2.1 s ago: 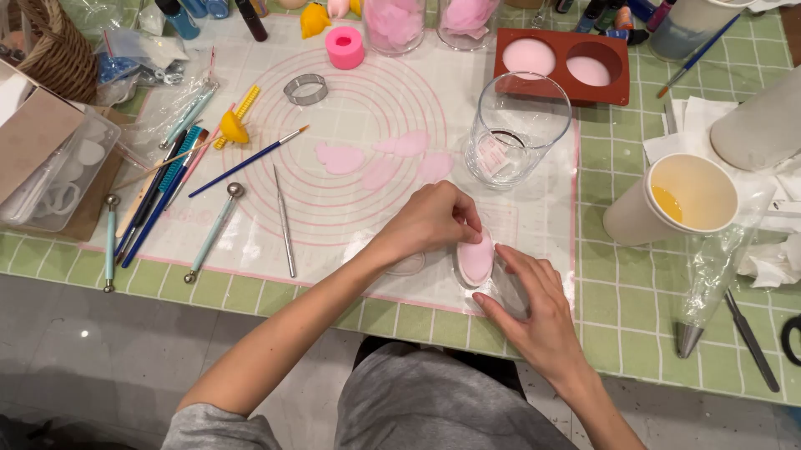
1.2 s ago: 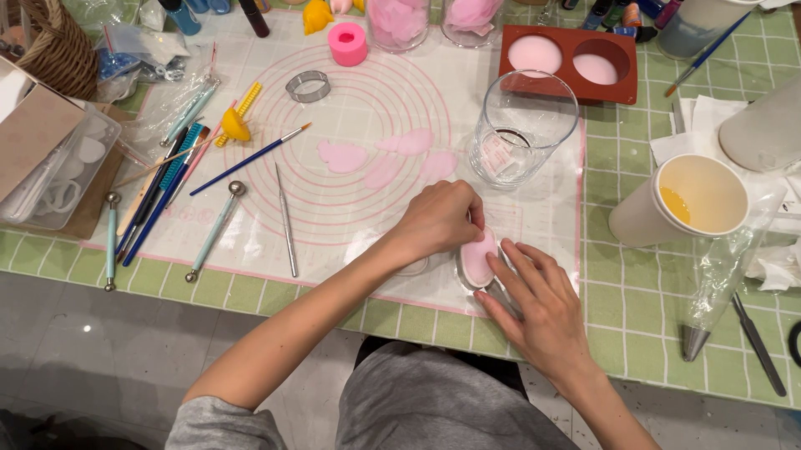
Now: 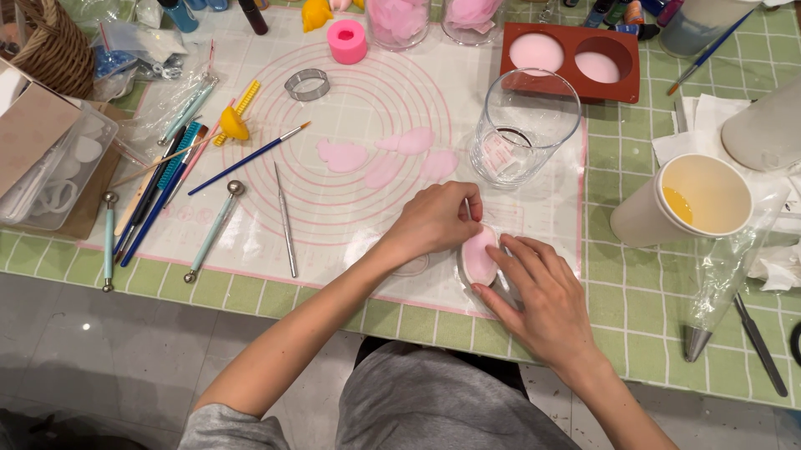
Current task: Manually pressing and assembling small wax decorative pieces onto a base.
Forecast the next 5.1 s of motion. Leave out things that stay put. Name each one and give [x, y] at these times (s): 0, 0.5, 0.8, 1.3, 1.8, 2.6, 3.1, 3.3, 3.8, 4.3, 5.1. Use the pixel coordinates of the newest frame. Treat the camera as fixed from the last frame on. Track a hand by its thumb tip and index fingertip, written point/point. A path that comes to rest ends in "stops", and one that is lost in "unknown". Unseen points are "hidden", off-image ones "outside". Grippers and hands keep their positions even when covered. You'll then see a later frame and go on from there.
white oval silicone mold bottom half: [478, 261] [478, 261] [478, 261] [478, 261] [478, 261] [477, 257] [479, 258] [474, 259] [477, 263] [479, 262] [474, 291]
left hand: [476, 231]/[469, 221] [473, 228]/[471, 219] [456, 244]/[477, 239] [447, 252]/[470, 240] [388, 266]/[406, 226] [444, 260]/[459, 234] [456, 265]/[479, 237] [453, 262]/[476, 233] [449, 256]/[461, 231] [448, 244]/[464, 220] [438, 248]/[461, 211]
right hand: [478, 289]/[493, 250] [477, 292]/[494, 249] [479, 294]/[493, 255] [474, 294]/[483, 246] [467, 296]/[475, 246] [466, 289]/[481, 222] [474, 292]/[480, 222] [472, 292]/[477, 220] [469, 292]/[477, 230] [477, 288]/[484, 220] [480, 294]/[486, 232]

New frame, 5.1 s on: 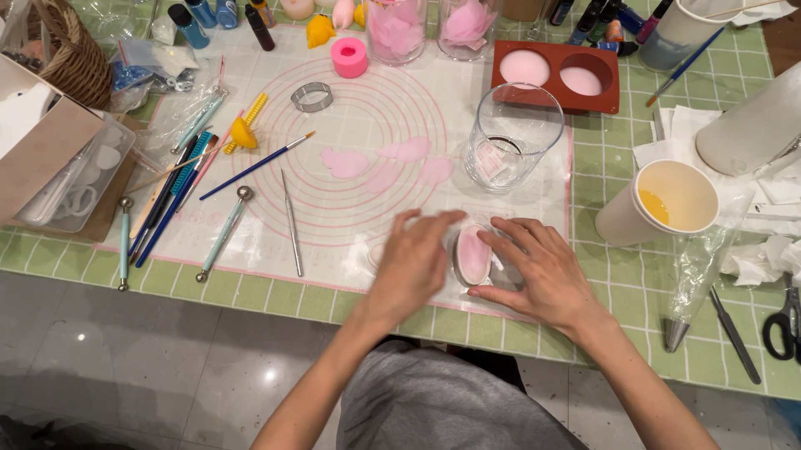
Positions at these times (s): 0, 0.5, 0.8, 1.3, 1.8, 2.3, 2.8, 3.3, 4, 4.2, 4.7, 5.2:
white oval silicone mold top half: [396, 262] [401, 270] [446, 258] [481, 241] [479, 253] [477, 257] [477, 257] [477, 259] [475, 261] [477, 261] [481, 255] [485, 252]
left hand: [438, 248]/[460, 214] [395, 279]/[409, 236] [444, 269]/[441, 217] [479, 236]/[476, 218] [476, 249]/[469, 223] [475, 254]/[469, 228] [476, 254]/[465, 228] [471, 264]/[470, 236] [445, 280]/[471, 258] [454, 277]/[472, 254] [475, 289]/[473, 255] [476, 259]/[479, 239]
right hand: [477, 293]/[483, 234] [477, 296]/[480, 241] [503, 260]/[491, 228] [500, 238]/[495, 219] [491, 246]/[482, 226] [489, 248]/[482, 228] [488, 248]/[487, 227] [486, 251]/[489, 229] [486, 267]/[484, 241] [484, 265]/[493, 229] [498, 258]/[486, 230] [503, 254]/[489, 227]

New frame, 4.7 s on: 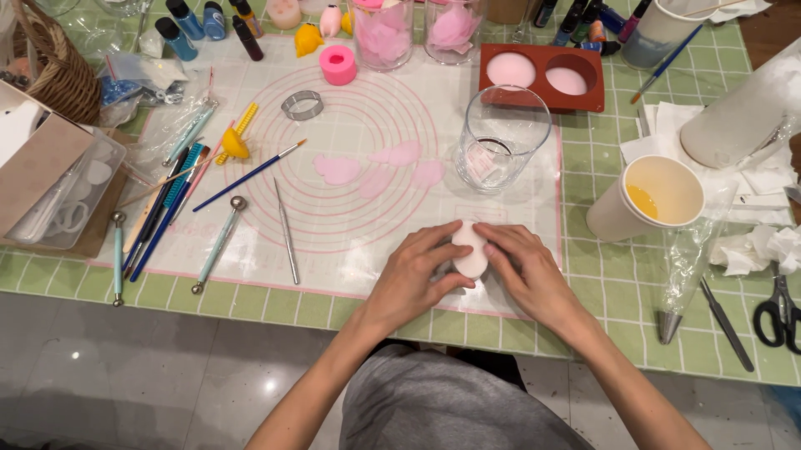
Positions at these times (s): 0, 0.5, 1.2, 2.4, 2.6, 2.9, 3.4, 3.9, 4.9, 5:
white oval silicone mold top half: [469, 249] [472, 239] [459, 197] [458, 205] [454, 202] [451, 204] [450, 203] [459, 209] [476, 239] [475, 243]
left hand: [468, 285]/[465, 252] [467, 255]/[469, 235] [446, 168]/[457, 188] [446, 187]/[456, 199] [432, 180]/[447, 199] [426, 182]/[444, 200] [426, 186]/[443, 201] [439, 196]/[453, 205] [470, 263]/[477, 240] [471, 273]/[476, 248]
right hand: [489, 253]/[476, 227] [494, 249]/[479, 223] [505, 232]/[487, 202] [503, 239]/[485, 208] [502, 241]/[484, 209] [498, 244]/[483, 214] [495, 247]/[481, 220] [498, 243]/[484, 215] [499, 241]/[484, 219] [495, 242]/[482, 222]

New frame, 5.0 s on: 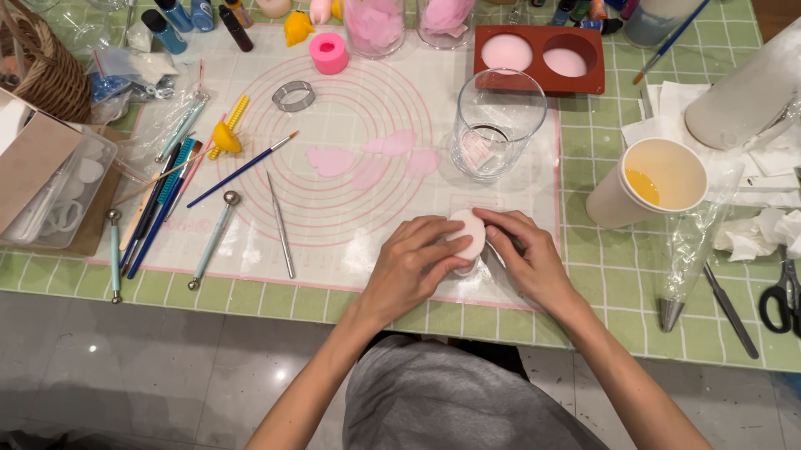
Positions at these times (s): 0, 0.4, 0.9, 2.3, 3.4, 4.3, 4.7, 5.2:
left hand: [462, 266]/[468, 241] [463, 279]/[469, 252] [462, 284]/[467, 256] [459, 260]/[448, 245] [442, 251]/[460, 239] [439, 232]/[464, 222] [456, 228]/[467, 211] [473, 239]/[465, 215]
right hand: [488, 233]/[475, 213] [483, 240]/[474, 218] [480, 260]/[472, 237] [470, 271]/[490, 261] [487, 255]/[476, 239] [482, 250]/[479, 240] [470, 261]/[489, 218] [472, 269]/[494, 234]

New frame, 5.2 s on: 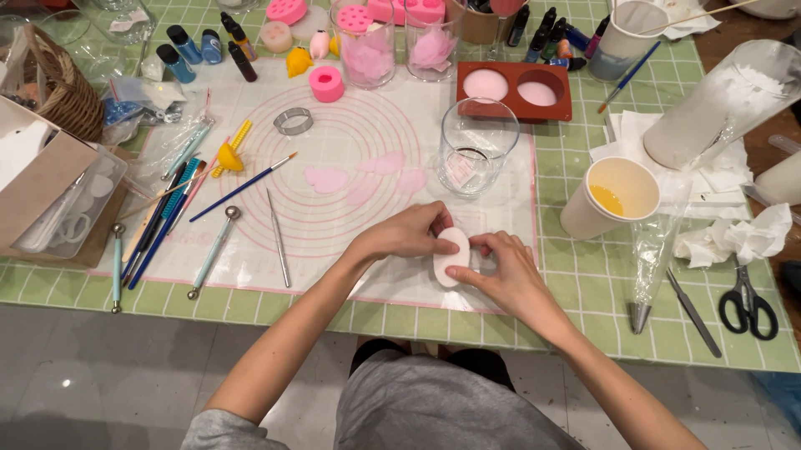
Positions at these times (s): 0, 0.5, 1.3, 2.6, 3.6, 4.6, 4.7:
white oval silicone mold top half: [451, 255] [460, 226] [447, 219] [450, 210] [465, 206] [456, 212] [450, 212]
white oval silicone mold bottom half: hidden [457, 240] [446, 230] [447, 222] [458, 234] [452, 240] [448, 242]
left hand: [453, 251]/[445, 229] [462, 253]/[450, 196] [461, 237]/[461, 215] [464, 224]/[465, 210] [457, 213]/[466, 202] [463, 217]/[468, 198] [465, 216]/[467, 206]
right hand: [451, 277]/[471, 246] [459, 257]/[458, 228] [451, 249]/[448, 226] [454, 243]/[452, 227] [464, 229]/[459, 213] [459, 232]/[451, 221] [457, 234]/[448, 224]

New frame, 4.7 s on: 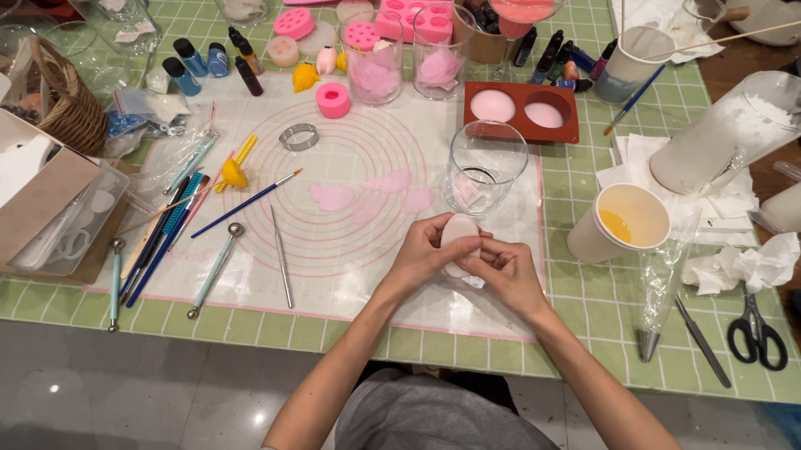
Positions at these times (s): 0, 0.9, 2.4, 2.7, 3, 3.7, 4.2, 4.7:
white oval silicone mold top half: [461, 238] [456, 236] [460, 245] [462, 243] [462, 234] [453, 262] [453, 278] [451, 280]
left hand: [476, 243]/[478, 231] [473, 257]/[474, 228] [463, 242]/[473, 223] [465, 241]/[469, 216] [470, 270]/[454, 206] [463, 296]/[435, 226] [447, 312]/[452, 291] [442, 308]/[450, 296]
right hand: [467, 259]/[458, 248] [460, 261]/[459, 231] [459, 267]/[453, 246] [463, 261]/[452, 247] [482, 243]/[461, 245] [473, 269]/[457, 277] [482, 312]/[483, 283] [440, 324]/[481, 249]

